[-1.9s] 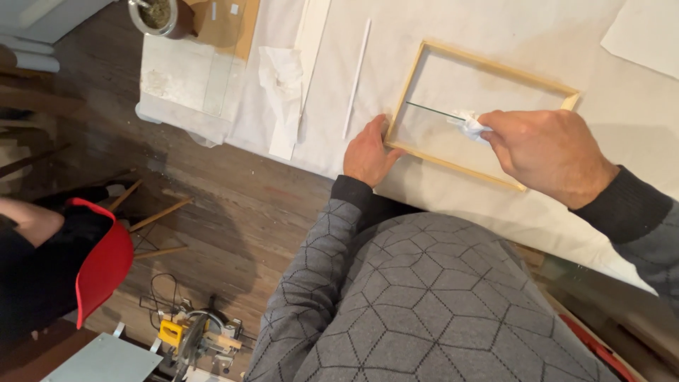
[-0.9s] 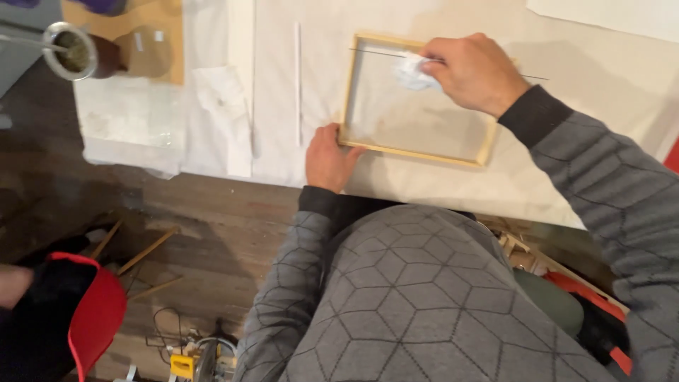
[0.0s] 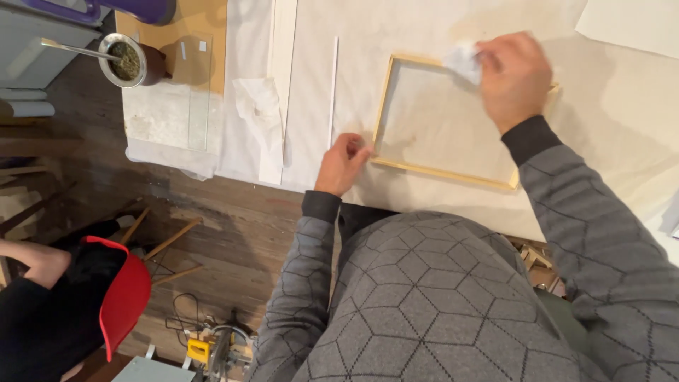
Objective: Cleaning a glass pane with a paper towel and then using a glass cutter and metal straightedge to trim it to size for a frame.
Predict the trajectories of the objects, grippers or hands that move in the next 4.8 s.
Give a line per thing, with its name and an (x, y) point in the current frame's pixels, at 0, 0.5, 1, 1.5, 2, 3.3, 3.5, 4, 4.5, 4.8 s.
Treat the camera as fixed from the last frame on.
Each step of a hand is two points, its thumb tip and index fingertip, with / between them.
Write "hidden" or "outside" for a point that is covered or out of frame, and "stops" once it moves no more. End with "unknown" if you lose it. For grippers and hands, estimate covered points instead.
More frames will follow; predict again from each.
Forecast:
clear glass pane: (458, 122) (458, 122) (478, 144) (476, 143) (502, 139) (432, 162) (435, 163) (451, 168) (470, 172) (471, 170)
crumpled white paper towel: (464, 62) (631, 129) (547, 154) (537, 153) (552, 143) (520, 159) (522, 158) (525, 169) (532, 180) (537, 174)
light wooden picture frame: (462, 122) (462, 122) (469, 143) (464, 140) (467, 139) (442, 159) (442, 159) (435, 159) (439, 163) (441, 164)
flat used paper towel: (260, 115) (260, 115) (260, 115) (260, 115) (260, 115) (186, 129) (179, 140) (184, 145) stops
left hand: (372, 149)/(358, 139) (370, 125)/(368, 113) (379, 127)/(383, 110) (378, 129)/(381, 112) (386, 139)/(383, 120) (175, 140)/(149, 126) (166, 148)/(143, 134) (365, 171)/(359, 149) (366, 169)/(371, 148) (367, 170)/(370, 149)
right hand: (492, 56)/(485, 52) (643, 141)/(649, 142) (534, 162)/(541, 157) (541, 158)/(541, 154) (543, 155)/(549, 147) (513, 170)/(518, 168) (516, 167)/(523, 162) (522, 177)/(526, 174) (527, 184)/(529, 180) (525, 182)/(531, 178)

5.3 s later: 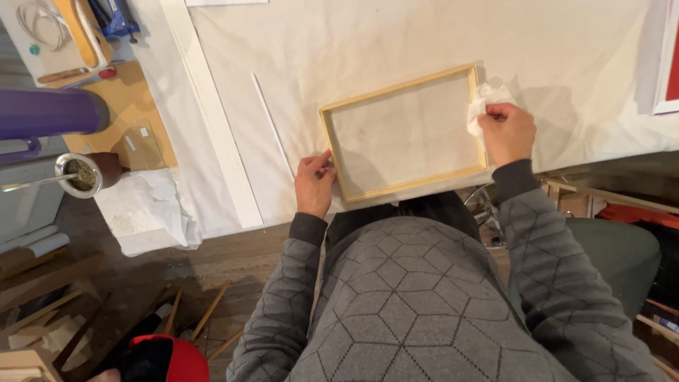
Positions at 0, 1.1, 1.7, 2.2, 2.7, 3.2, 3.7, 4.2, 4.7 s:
clear glass pane: (407, 134) (407, 134) (398, 142) (316, 187) (298, 194) (315, 187) (351, 160) (395, 131) (414, 126)
crumpled white paper towel: (485, 106) (477, 100) (484, 114) (359, 146) (376, 143) (478, 115) (552, 75) (473, 117) (483, 113)
light wooden picture frame: (406, 134) (406, 134) (402, 141) (326, 184) (323, 186) (389, 152) (391, 139) (391, 139) (404, 128)
left hand: (333, 169)/(329, 150) (333, 166)/(328, 148) (324, 164)/(318, 148) (365, 233)/(296, 159) (328, 235)/(265, 163) (349, 221)/(282, 154) (391, 199)/(327, 131) (335, 160)/(294, 132) (335, 166)/(331, 154)
right hand: (483, 114)/(488, 110) (480, 106)/(484, 101) (481, 116)/(499, 109) (355, 162)/(373, 141) (372, 155)/(389, 136) (479, 106)/(492, 96) (566, 66)/(576, 71) (503, 94)/(487, 90) (490, 101)/(485, 98)

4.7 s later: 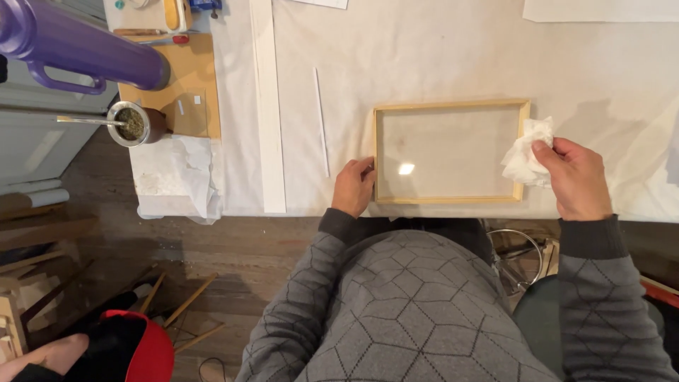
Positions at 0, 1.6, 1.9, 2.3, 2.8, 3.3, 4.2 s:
clear glass pane: (458, 152) hidden (618, 230) (543, 171) (495, 172) (578, 174) (458, 183)
crumpled white paper towel: (528, 155) hidden (665, 291) (608, 223) (569, 195) (659, 234) (509, 186)
light wooden picture frame: (450, 152) outside outside outside hidden hidden hidden
long white cardboard strip: (267, 101) (267, 101) (267, 101) (268, 62) (280, 107) (401, 141) (510, 159)
left hand: (373, 172)/(371, 160) outside outside (286, 51)/(274, 42) (306, 208)/(275, 200) (414, 235)/(410, 221) (391, 269)/(386, 263)

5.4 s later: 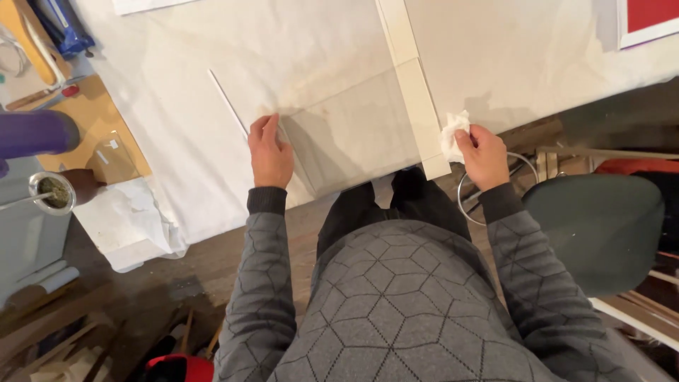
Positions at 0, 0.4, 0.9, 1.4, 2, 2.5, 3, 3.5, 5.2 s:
crumpled white paper towel: (454, 136) (453, 145) (456, 142) (482, 88) (458, 57) (482, 53) stops
left hand: (279, 143)/(275, 115) (282, 142)/(286, 118) (280, 140)/(284, 116) (284, 143)/(277, 116) (236, 164)/(225, 148) (219, 171)/(206, 158) (240, 145)/(235, 132) (443, 98)/(451, 80) (627, 231)/(648, 204)
right hand: (457, 134)/(464, 144) (455, 144)/(466, 157) (458, 139)/(461, 146) (496, 77)/(486, 82) (469, 56)/(472, 39) (505, 66)/(504, 75) (485, 114)/(481, 132) (661, 185)/(634, 198) unknown

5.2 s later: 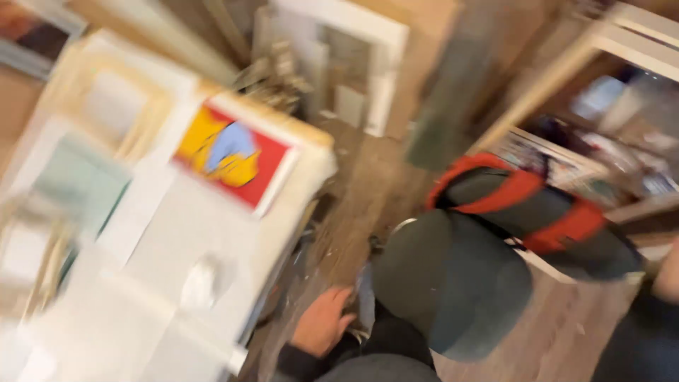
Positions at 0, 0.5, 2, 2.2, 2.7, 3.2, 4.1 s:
clear plastic case: hidden (291, 373) outside outside outside hidden hidden
left hand: (349, 319)/(346, 289) outside outside outside outside outside outside

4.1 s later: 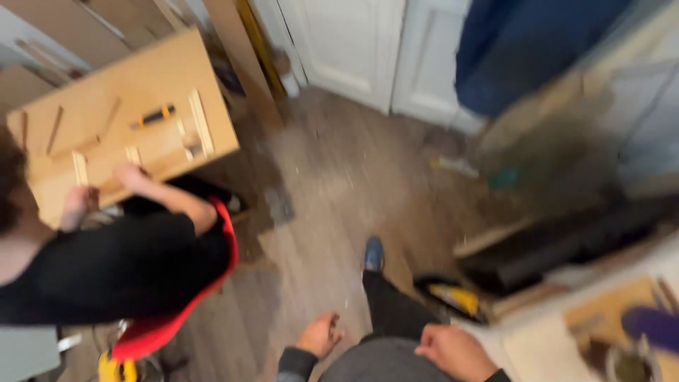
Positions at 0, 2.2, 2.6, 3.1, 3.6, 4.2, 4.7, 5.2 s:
metal straightedge: hidden (91, 48) outside (12, 37) outside (463, 274) outside outside
left hand: (342, 328)/(336, 315) (62, 7)/outside outside (16, 43)/(16, 31) (263, 59)/(275, 37) (473, 290)/(471, 291) outside outside

